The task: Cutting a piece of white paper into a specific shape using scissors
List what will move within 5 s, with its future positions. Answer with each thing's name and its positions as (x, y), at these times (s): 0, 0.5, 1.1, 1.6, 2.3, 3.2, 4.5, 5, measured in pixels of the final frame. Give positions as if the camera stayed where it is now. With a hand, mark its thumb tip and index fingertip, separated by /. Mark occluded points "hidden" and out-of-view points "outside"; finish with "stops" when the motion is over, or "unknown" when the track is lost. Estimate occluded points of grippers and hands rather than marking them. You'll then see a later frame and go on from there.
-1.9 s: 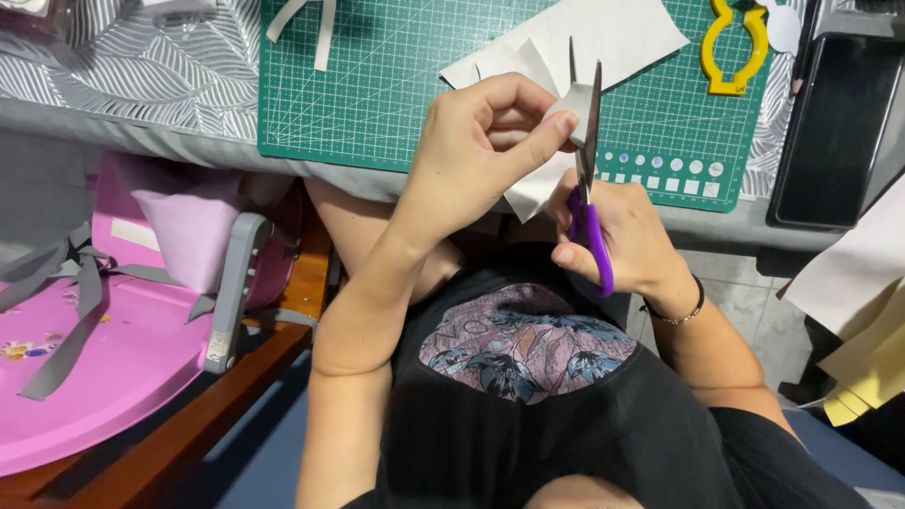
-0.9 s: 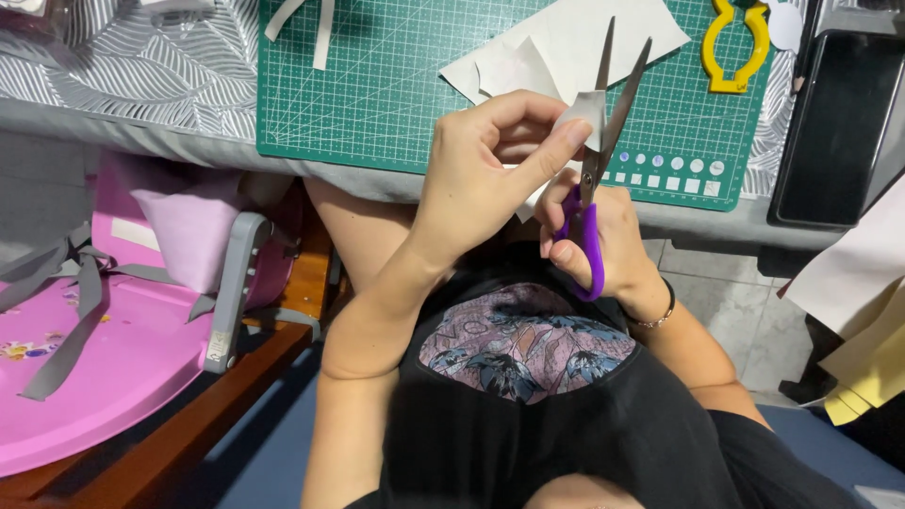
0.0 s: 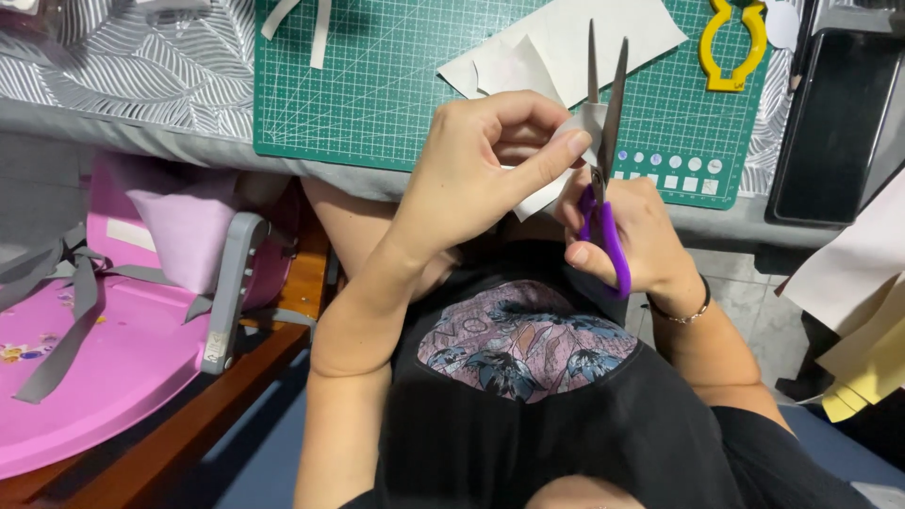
purple-handled scissors: (598, 178) (603, 179) (606, 173) (611, 174) (616, 183) (646, 94) (714, 211) (716, 182)
small white paper cutout: (584, 131) (583, 137) (582, 145) (585, 153) (622, 158) (525, 133) hidden hidden
left hand: (583, 141)/(577, 144) (578, 135)/(577, 140) (576, 146)/(581, 145) (582, 149)/(586, 154) (624, 140)/(615, 153) (518, 132)/(520, 123) outside (519, 70)/(498, 65)
right hand: (570, 253)/(580, 231) (576, 259)/(591, 236) (581, 258)/(597, 230) (590, 261)/(612, 236) (571, 235)/(586, 237) (632, 118)/(660, 134) (648, 238)/(688, 229) (645, 209)/(678, 194)

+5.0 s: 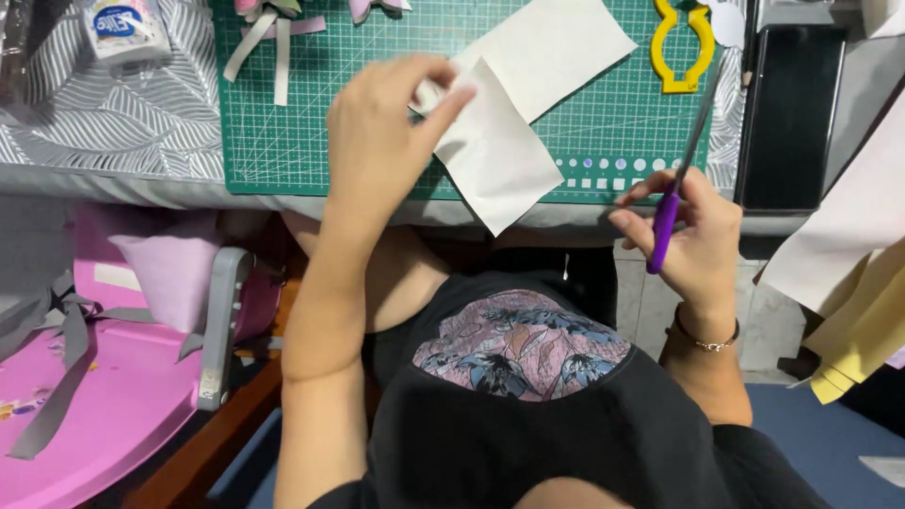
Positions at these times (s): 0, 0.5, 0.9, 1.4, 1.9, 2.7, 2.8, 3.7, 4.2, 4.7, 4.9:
purple-handled scissors: (677, 181) (572, 127) (620, 125) (648, 98) (633, 109) (611, 44) (622, 43) (620, 98) (544, 213) (547, 208) (549, 208)
notched white paper sheet: (498, 153) (498, 153) (497, 146) (474, 130) (466, 133) (498, 163) (472, 147) (426, 115) (421, 101) (431, 109) (433, 111)
left hand: (473, 92)/(453, 88) (438, 202)/(432, 196) (471, 221)/(476, 216) (500, 179)/(489, 136) (500, 183)/(491, 147) (481, 192)/(488, 165) (406, 153)/(436, 128) (494, 157)/(506, 183) (510, 147)/(464, 134) (506, 154)/(476, 161) (508, 155)/(483, 171)
right hand: (613, 212)/(644, 195) (543, 173)/(565, 163) (562, 166)/(590, 157) (575, 149)/(612, 138) (554, 156)/(595, 151) (531, 100)/(581, 84) (543, 119)/(591, 101) (536, 145)/(582, 139) (514, 287)/(520, 244) (518, 291)/(526, 244) (521, 289)/(530, 245)

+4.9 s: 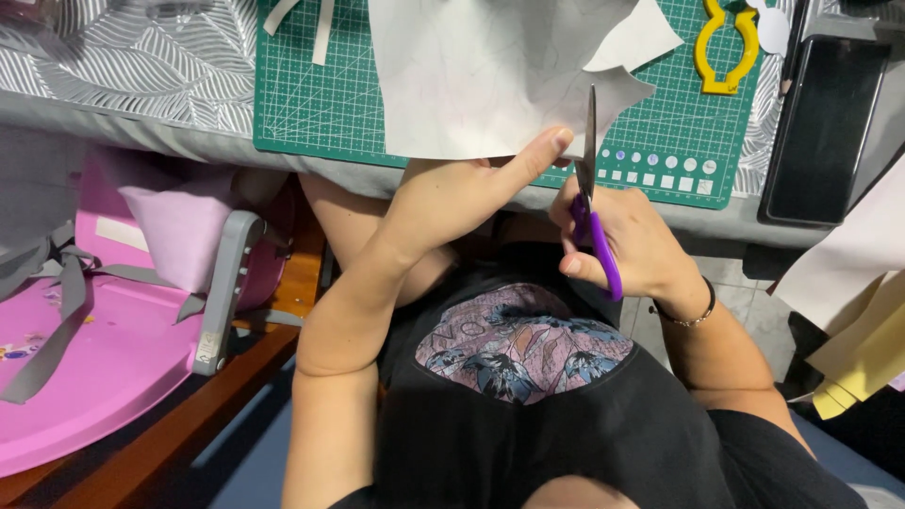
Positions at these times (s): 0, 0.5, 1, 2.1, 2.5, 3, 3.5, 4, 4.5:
purple-handled scissors: (585, 192) (592, 186) (592, 179) (601, 182) (603, 172) (608, 180) (613, 182) (615, 185) (620, 179)
notched white paper sheet: (491, 75) (499, 76) (495, 80) (506, 79) (512, 79) (511, 81) (516, 84) (519, 84) (525, 84)
left hand: (566, 124)/(527, 146) (581, 134)/(553, 181) (575, 135)/(577, 134) (579, 146)/(566, 92) (593, 146)/(567, 219) (578, 140)/(579, 119) (573, 150)/(570, 115) (572, 155)/(564, 118) (593, 146)/(566, 94)
right hand: (551, 271)/(559, 230) (545, 265)/(556, 227) (560, 254)/(563, 234) (571, 254)/(582, 237) (579, 253)/(569, 238) (585, 263)/(593, 236) (594, 268)/(616, 241) (598, 267)/(625, 241) (584, 260)/(590, 240)

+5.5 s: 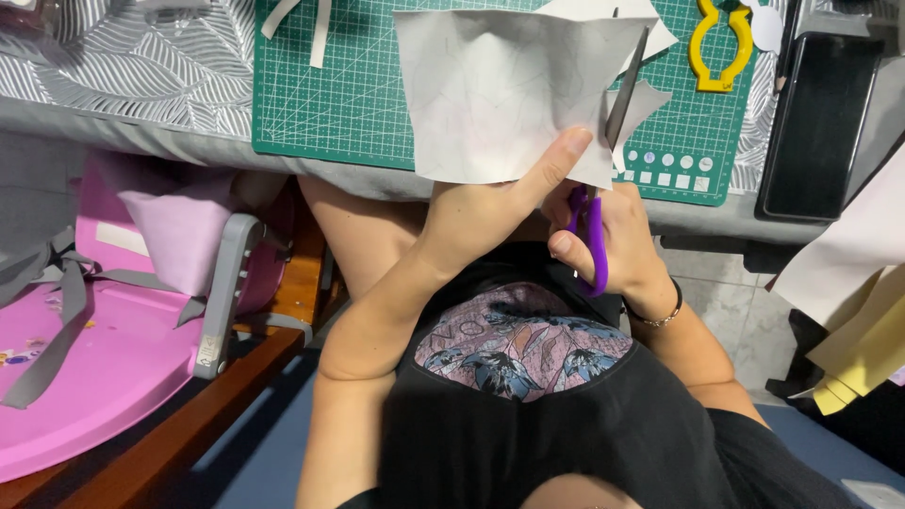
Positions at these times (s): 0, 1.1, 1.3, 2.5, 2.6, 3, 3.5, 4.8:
purple-handled scissors: (602, 167) (608, 162) (608, 161) (624, 155) (623, 148) (611, 143) (612, 152) (609, 150)
notched white paper sheet: (509, 96) (600, 61) (599, 61) (647, 50) (692, 52) (723, 66) (710, 78) (698, 82)
left hand: (580, 142)/(542, 175) (570, 120)/(500, 161) (569, 121)/(524, 167) (612, 132)/(600, 141) (610, 121)/(564, 148) (589, 91)/(575, 113) (588, 92)/(548, 119) (592, 86)/(589, 94)
right hand: (552, 239)/(568, 231) (591, 250)/(595, 222) (591, 250)/(597, 224) (583, 229)/(609, 216) (577, 220)/(587, 188) (566, 229)/(590, 200) (582, 240)/(591, 209) (568, 242)/(585, 213)

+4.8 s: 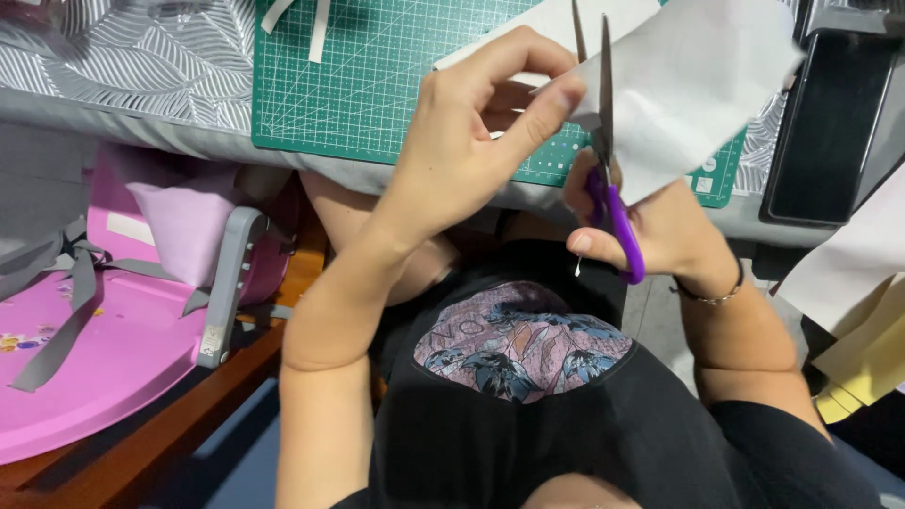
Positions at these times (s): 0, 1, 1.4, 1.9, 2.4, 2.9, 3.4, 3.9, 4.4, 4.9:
purple-handled scissors: (604, 153) (590, 166) (594, 169) (595, 166) (598, 160) (600, 151) (606, 150) (583, 171) (586, 146) (600, 149)
notched white paper sheet: (686, 88) (740, 101) (752, 105) (749, 101) (725, 94) (715, 89) (686, 82) (659, 89) (678, 94) (682, 97)
left hand: (578, 90)/(578, 97) (576, 118)/(572, 121) (580, 120)/(578, 125) (579, 118)/(576, 120) (581, 112)/(584, 119) (576, 107)/(583, 113) (578, 98)/(580, 111) (576, 76)/(559, 95) (579, 87)/(566, 106) (586, 93)/(570, 114)
right hand: (559, 246)/(580, 216) (547, 252)/(545, 215) (548, 253)/(547, 215) (553, 253)/(553, 212) (553, 242)/(565, 211) (559, 239)/(561, 195) (569, 242)/(574, 200) (573, 262)/(550, 229) (549, 232)/(544, 201) (570, 240)/(574, 212)

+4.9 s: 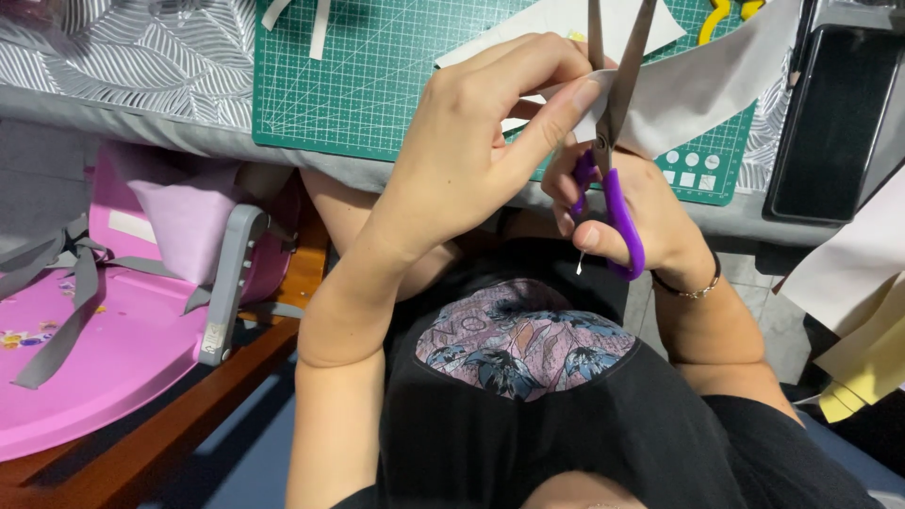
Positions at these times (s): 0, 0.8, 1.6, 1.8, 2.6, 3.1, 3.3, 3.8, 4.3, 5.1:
purple-handled scissors: (605, 144) (611, 148) (646, 113) (657, 72) (636, 124) (587, 168) (587, 169) (588, 179) (590, 186) (597, 188)
notched white paper sheet: (693, 88) (671, 87) (616, 117) stops
small pointed white paper cutout: hidden hidden (530, 104) (549, 120) (567, 97) (582, 104) (583, 104) (574, 114) (568, 122) (568, 128)
left hand: (593, 86)/(576, 109) (604, 91)/(603, 99) (545, 115)/(534, 113) (558, 136)/(551, 129) (565, 113)/(569, 104) (575, 124)/(565, 122) (576, 125)/(568, 124) (570, 130)/(569, 140) (561, 136)/(556, 145) (563, 143)/(561, 146)
right hand: (574, 236)/(578, 209) (572, 217)/(579, 213) (566, 149)/(581, 145) (568, 111)/(582, 121) (580, 166)/(580, 177) (547, 251)/(543, 229) (548, 251)/(546, 234) (552, 259)/(564, 235) (559, 266)/(579, 244) (570, 267)/(600, 246)

